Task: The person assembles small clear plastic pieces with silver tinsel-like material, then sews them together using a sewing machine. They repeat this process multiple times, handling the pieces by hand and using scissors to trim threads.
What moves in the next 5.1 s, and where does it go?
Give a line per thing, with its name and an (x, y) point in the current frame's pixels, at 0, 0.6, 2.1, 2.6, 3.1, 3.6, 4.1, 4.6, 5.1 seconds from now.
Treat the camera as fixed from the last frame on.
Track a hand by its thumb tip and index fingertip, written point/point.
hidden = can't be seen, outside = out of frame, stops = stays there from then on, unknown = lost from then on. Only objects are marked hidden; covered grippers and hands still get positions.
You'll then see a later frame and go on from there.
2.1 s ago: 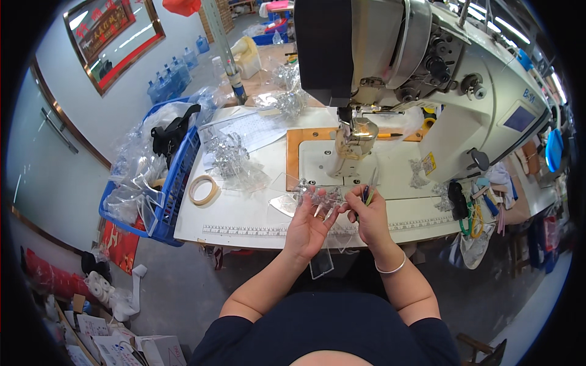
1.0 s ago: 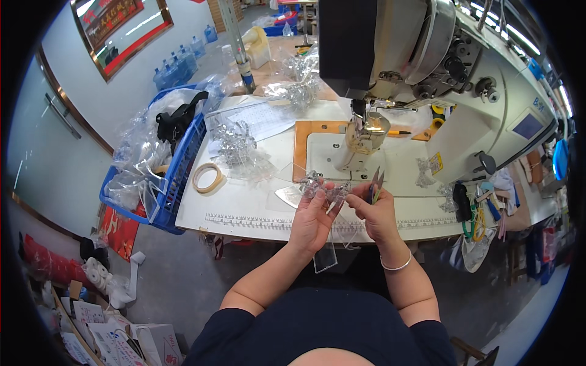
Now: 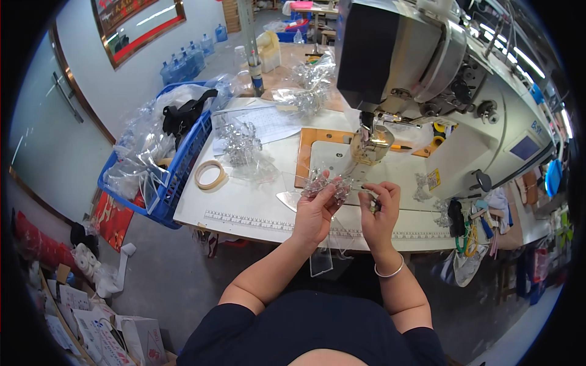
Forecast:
thread snips: (372, 197) (362, 200) (410, 209) stops
left hand: (329, 188)/(326, 173) (328, 188)/(323, 174) (329, 186)/(324, 173) (325, 187)/(324, 176) (324, 188)/(323, 178) (331, 196)/(326, 182) (338, 207)/(335, 198) (345, 208)/(343, 199) (343, 202)/(341, 188)
right hand: (361, 194)/(367, 187) (350, 199)/(354, 194) (348, 196)/(351, 194) (345, 212)/(347, 197) (341, 216)/(339, 199) (348, 202)/(347, 195) (346, 202)/(347, 207) (356, 205)/(358, 205) (360, 195)/(358, 195)

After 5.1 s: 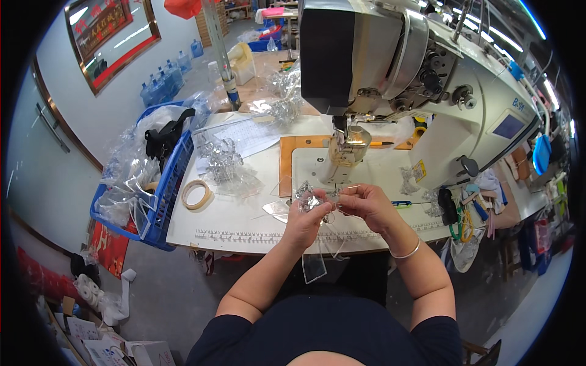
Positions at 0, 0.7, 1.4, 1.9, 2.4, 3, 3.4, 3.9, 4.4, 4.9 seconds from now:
clear plastic piece with silver bow: (314, 198) (337, 143) (335, 136) (335, 138) (335, 138) (334, 137) (335, 138) (335, 141) (335, 134) (327, 132)
thread snips: (399, 203) hidden hidden hidden hidden hidden hidden hidden hidden (386, 207)
left hand: (327, 206)/(324, 192) (337, 147)/(334, 141) (337, 136)/(332, 129) (337, 139)/(332, 129) (336, 139)/(332, 128) (337, 137)/(333, 128) (336, 139)/(332, 127) (329, 146)/(328, 140) (329, 126)/(324, 125) (327, 131)/(322, 133)
right hand: (343, 197)/(342, 197) (359, 140)/(362, 147) (355, 132)/(357, 138) (355, 133)/(355, 133) (353, 132)/(354, 134) (353, 130)/(352, 130) (352, 134)/(352, 131) (358, 140)/(364, 144) (359, 123)/(358, 124) (389, 208)/(390, 202)

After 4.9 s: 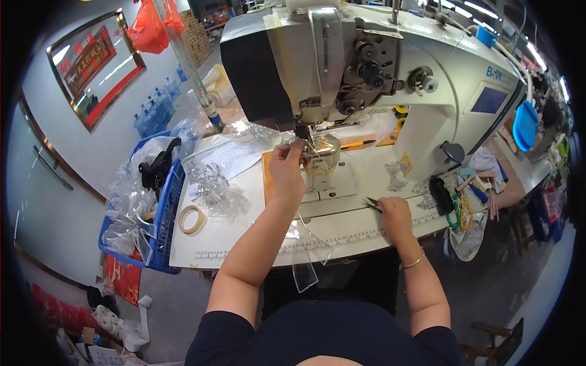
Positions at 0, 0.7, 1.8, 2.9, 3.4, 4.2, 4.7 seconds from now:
clear plastic piece with silver bow: (299, 144) (296, 144) (225, 166) (272, 229) (276, 226) (281, 227) (286, 224)
thread snips: (376, 206) (323, 146) (382, 212) (319, 253) (298, 228) (307, 236) (321, 212)
left hand: (299, 142)/(294, 145) (294, 139)/(293, 140) (231, 170)/(225, 163) (275, 236)/(276, 218) (290, 237)/(296, 226) (285, 228)/(296, 222) (289, 230)/(296, 215)
right hand: (378, 207)/(378, 200) (325, 150)/(331, 150) (369, 207)/(370, 203) (300, 256)/(292, 236) (292, 231)/(288, 220) (307, 239)/(306, 230) (320, 220)/(316, 212)

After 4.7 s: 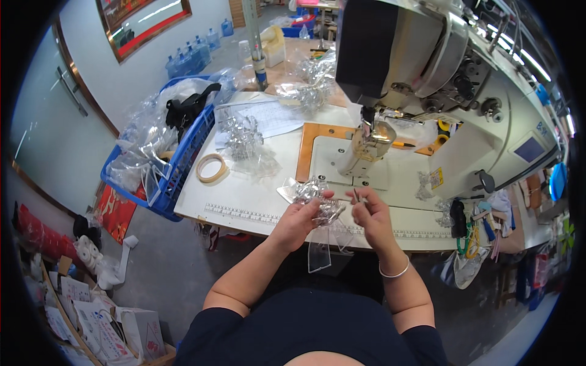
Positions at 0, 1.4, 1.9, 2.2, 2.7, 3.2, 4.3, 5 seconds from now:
clear plastic piece with silver bow: (319, 199) (327, 231) (306, 183) (310, 187) (283, 142) (242, 126) hidden hidden
thread snips: (358, 198) (354, 218) (376, 199) (350, 200) (386, 205) (399, 204) (397, 213) (396, 213)
left hand: (321, 207)/(330, 193) (322, 225)/(327, 226) (301, 195)/(301, 172) (276, 190)/(300, 172) (273, 138)/(273, 126) (253, 123)/(234, 111) (356, 129)/(359, 121) (307, 99)/(310, 104)
right hand: (355, 206)/(352, 196) (353, 215)/(354, 202) (357, 197)/(362, 189) (339, 198)/(342, 183) (377, 203)/(378, 197) (398, 192)/(405, 186) (397, 219)/(400, 214) (398, 219)/(402, 214)

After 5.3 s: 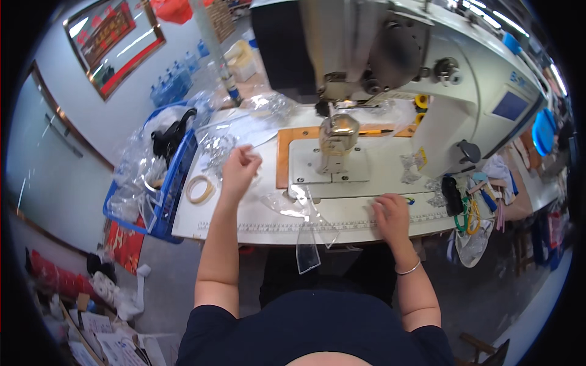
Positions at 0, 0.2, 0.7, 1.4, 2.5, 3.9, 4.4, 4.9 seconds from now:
clear plastic strap piece: (306, 222) (304, 223) (303, 217) (325, 205) (303, 207) (306, 196) stops
silver glitter bow: (409, 168) (409, 168) (409, 168) (409, 168) (409, 168) (333, 204) (321, 204) (321, 208)
left hand: (258, 160)/(254, 154) (289, 229)/(285, 222) (280, 204)/(272, 196) (302, 220)/(303, 210) (307, 220)/(315, 214) (317, 208)/(320, 204) (316, 208)/(319, 204) (313, 210)/(310, 208)
right hand: (372, 208)/(374, 202) (312, 225)/(320, 207) (313, 225)/(317, 201) (357, 180)/(358, 176) (372, 173)/(372, 166) (337, 194)/(333, 178) (325, 192)/(324, 182) (323, 192)/(321, 184)

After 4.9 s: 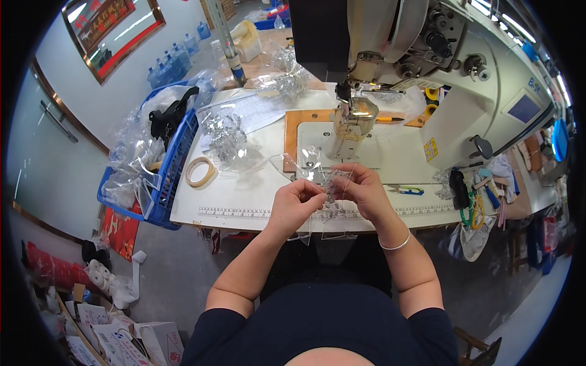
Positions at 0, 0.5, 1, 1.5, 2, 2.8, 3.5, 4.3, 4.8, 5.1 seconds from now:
right hand: (337, 178)/(333, 169) (335, 181)/(332, 171) (336, 180)/(333, 172) (338, 179)/(332, 172) (342, 181)/(337, 173) (341, 179)/(338, 174) (339, 181)/(336, 175) (329, 197)/(329, 194) stops

